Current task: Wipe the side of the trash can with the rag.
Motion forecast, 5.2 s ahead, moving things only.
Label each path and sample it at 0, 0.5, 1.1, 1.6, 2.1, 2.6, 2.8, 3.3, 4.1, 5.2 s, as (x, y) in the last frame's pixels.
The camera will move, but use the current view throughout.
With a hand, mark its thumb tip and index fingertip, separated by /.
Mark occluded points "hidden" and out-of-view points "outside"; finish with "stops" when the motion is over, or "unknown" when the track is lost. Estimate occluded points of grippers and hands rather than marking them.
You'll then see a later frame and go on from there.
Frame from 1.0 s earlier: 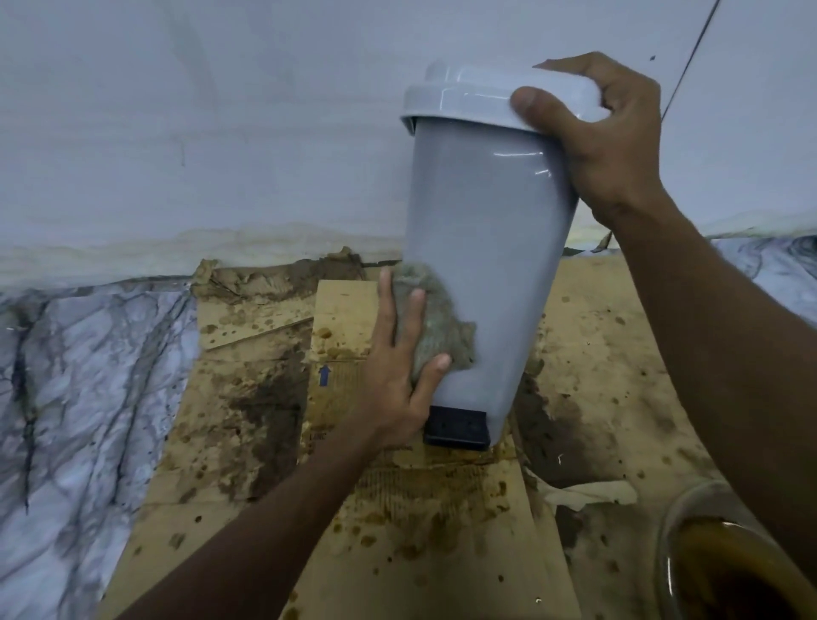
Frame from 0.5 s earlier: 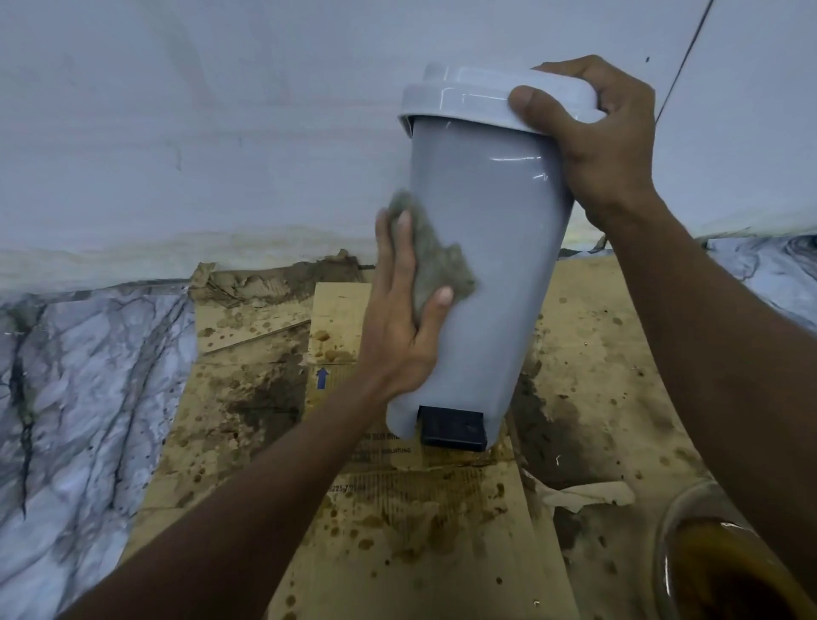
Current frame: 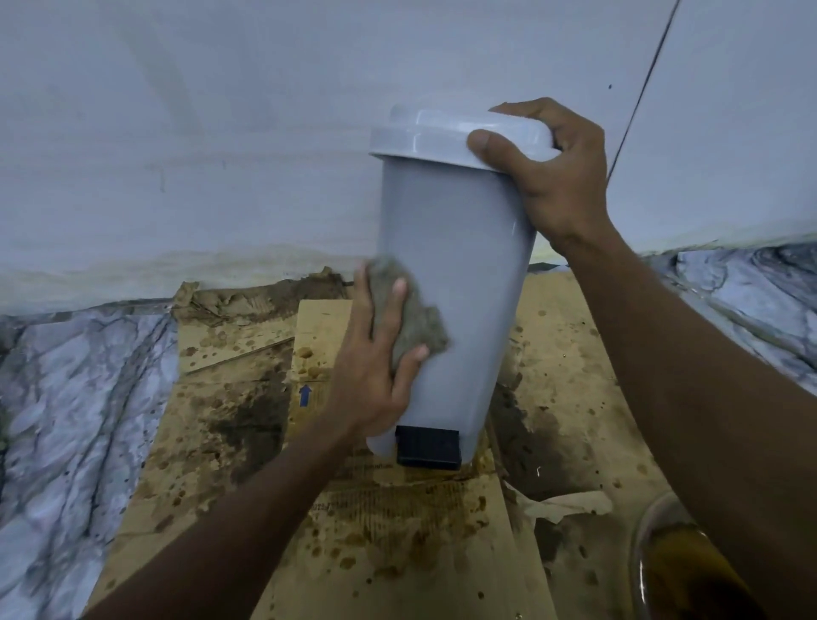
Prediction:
grey pedal trash can with white lid: (449, 281) (448, 286) (451, 285) (446, 289) (431, 292) (439, 301) (445, 307) (438, 336) (438, 364) (438, 364)
grey-green rag: (405, 309) (426, 372) (436, 367) (478, 291) (490, 264) (432, 301) (406, 268) (335, 179) (434, 348) (556, 509)
left hand: (425, 337)/(397, 270) (422, 419)/(461, 380) (435, 416)/(475, 381) (510, 342)/(528, 283) (520, 314)/(532, 252) (451, 337)/(433, 263) (425, 266)/(359, 219) (307, 149)/(363, 162) (450, 468)/(423, 340) (494, 426)/(533, 411)
right hand: (478, 130)/(492, 122) (489, 139)/(504, 131) (495, 138)/(511, 130) (487, 138)/(503, 129) (469, 137)/(487, 121) (481, 149)/(496, 127) (474, 173)/(493, 142) (470, 325)/(492, 198) (494, 396)/(470, 318) (633, 436)/(607, 422)

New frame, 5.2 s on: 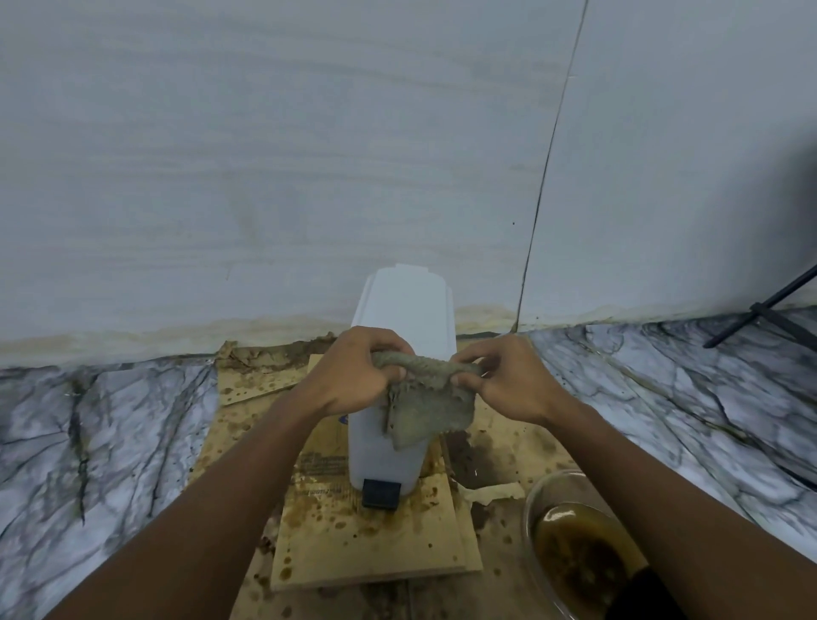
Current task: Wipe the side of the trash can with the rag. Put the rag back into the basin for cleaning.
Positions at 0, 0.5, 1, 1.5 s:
grey-green rag: (426, 396) (525, 421) outside outside
left hand: (405, 366)/(415, 358) (501, 404)/(506, 394) (542, 601)/(554, 598) (561, 581)/(575, 578)
right hand: (454, 373)/(446, 369) (552, 415)/(549, 403) outside outside/(607, 606)

